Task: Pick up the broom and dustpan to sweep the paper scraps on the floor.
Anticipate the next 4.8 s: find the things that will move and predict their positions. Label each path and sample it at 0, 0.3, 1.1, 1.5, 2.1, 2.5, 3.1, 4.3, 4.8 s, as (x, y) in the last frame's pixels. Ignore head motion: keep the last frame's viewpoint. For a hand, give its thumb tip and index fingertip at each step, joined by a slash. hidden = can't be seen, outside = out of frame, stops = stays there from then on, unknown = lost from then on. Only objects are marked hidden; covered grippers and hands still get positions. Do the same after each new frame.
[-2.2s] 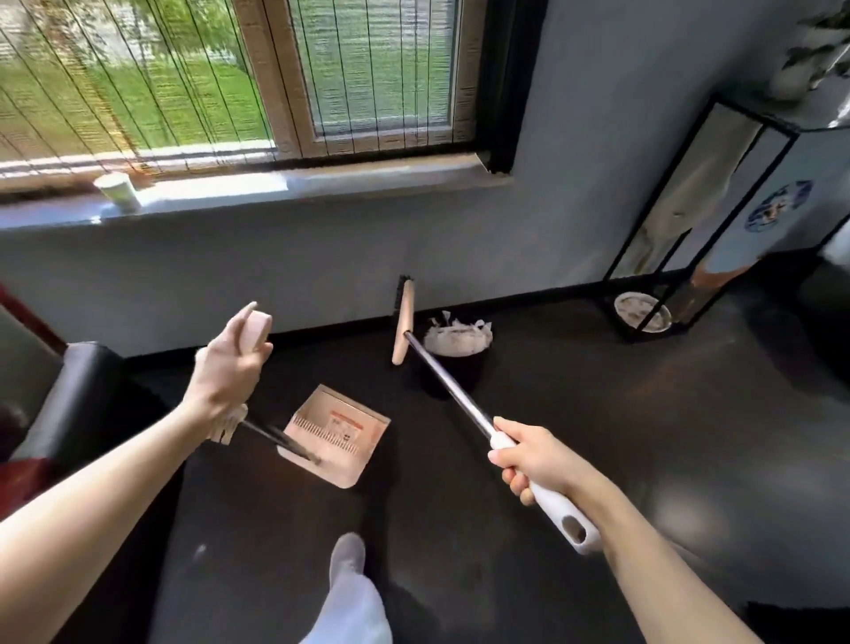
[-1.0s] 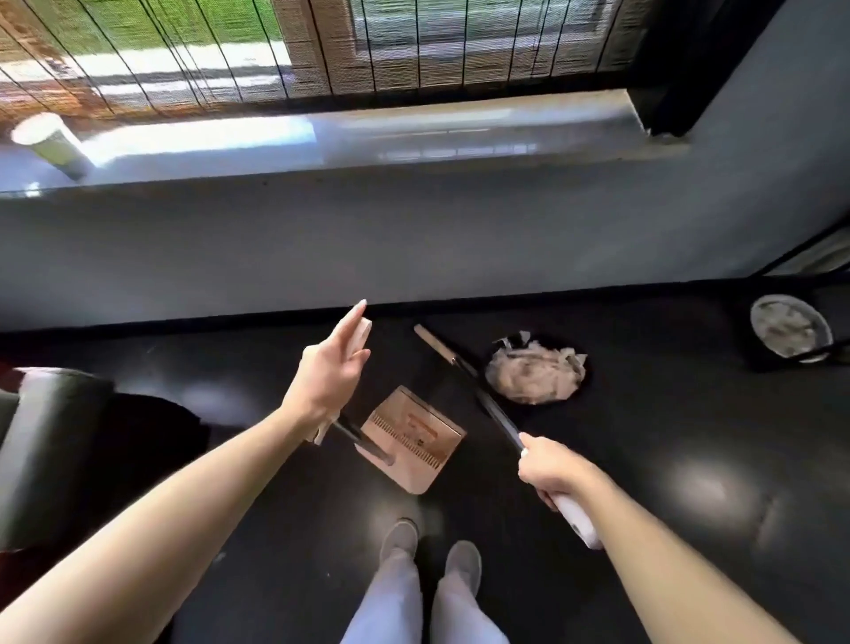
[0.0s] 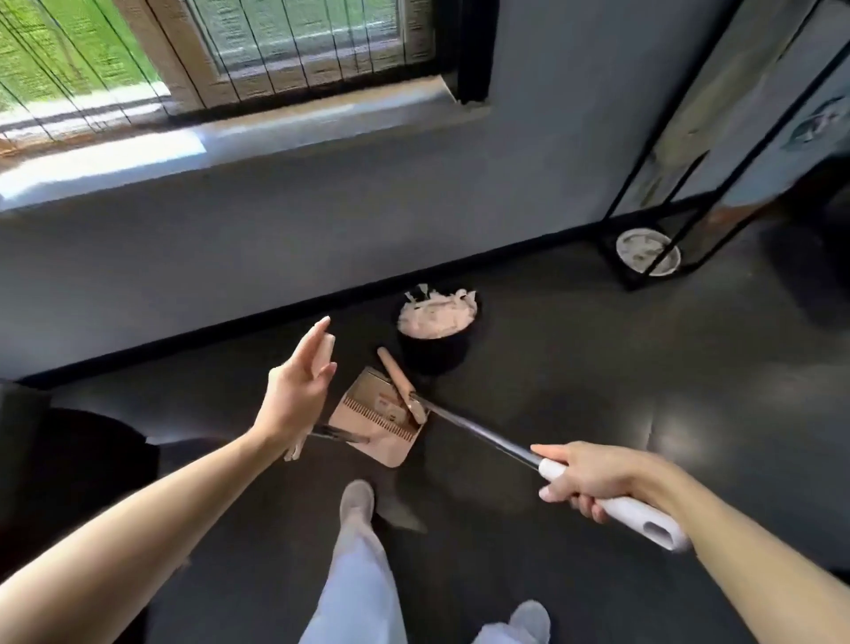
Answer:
broom with metal pole and white grip: (481, 433) (655, 492) (672, 329) (652, 316) (675, 386) (702, 397) (810, 417) (735, 419) (777, 431)
pink long-handled dustpan: (376, 418) (542, 481) (653, 386) (681, 403) (690, 500) (679, 551) outside (698, 428) (703, 460)
small white paper scrap: hidden hidden (555, 399) (555, 399) (555, 399) (555, 399) (555, 399) hidden (563, 436)
left hand: (330, 363)/(324, 316) (470, 394)/(456, 342) (580, 338)/(580, 286) (602, 368)/(611, 311) (586, 450)/(573, 393) (565, 490)/(566, 433) (666, 617)/(784, 584) (619, 367)/(609, 332) (630, 409)/(617, 368)
right hand: (548, 494)/(529, 444) (755, 570)/(712, 506) (717, 376)/(697, 352) (691, 375)/(671, 346) (769, 460)/(714, 400) (820, 480)/(755, 413) outside (802, 453)/(769, 443) outside/(844, 436)

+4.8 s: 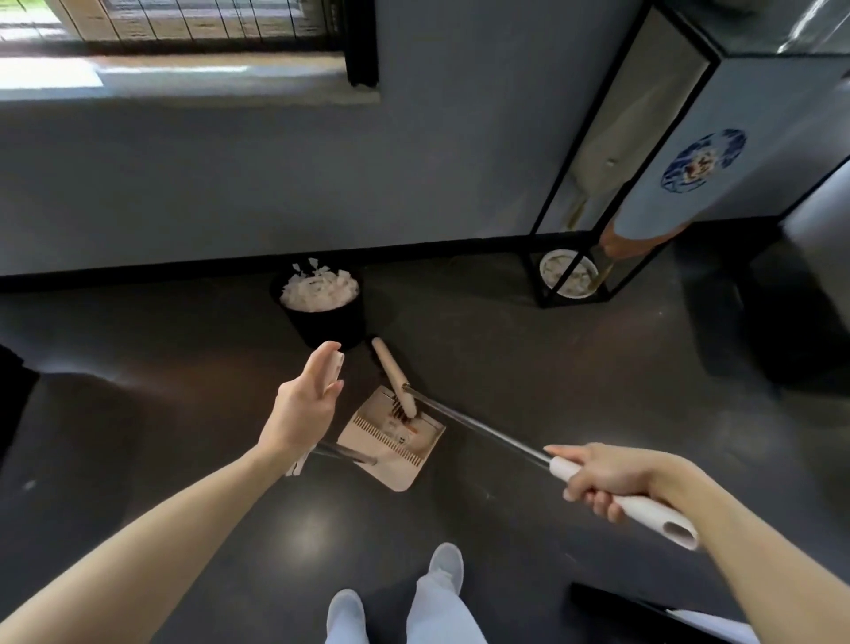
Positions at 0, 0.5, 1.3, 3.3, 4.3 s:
broom with metal pole and white grip: (481, 429) (437, 383) (316, 338) (294, 318) outside
pink long-handled dustpan: (390, 440) (290, 467) outside (165, 607) outside
small white paper scrap: (413, 428) (369, 349) hidden hidden hidden
left hand: (336, 381)/(333, 341) (180, 389)/(168, 333) outside outside outside
right hand: (569, 495)/(541, 444) (470, 490)/(487, 428) (343, 470)/(360, 399) outside/(263, 138) outside

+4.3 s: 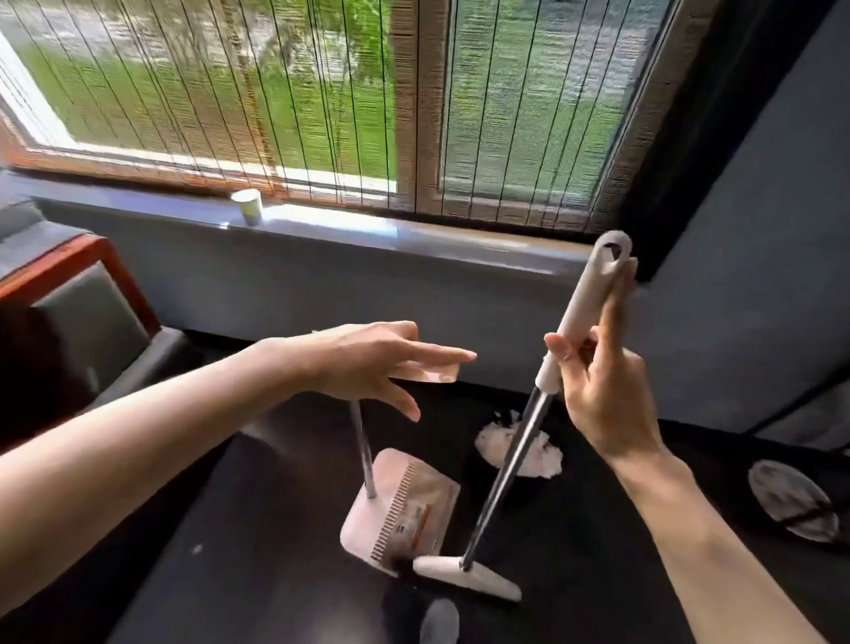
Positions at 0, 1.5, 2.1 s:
broom with metal pole and white grip: (525, 432) (437, 274) (437, 276)
pink long-handled dustpan: (400, 511) (401, 292) (387, 277)
left hand: (423, 410)/(479, 344) (432, 248)/(427, 258) (412, 250)/(422, 245)
right hand: (546, 338)/(627, 267) (445, 243)/(466, 214) (448, 237)/(451, 240)

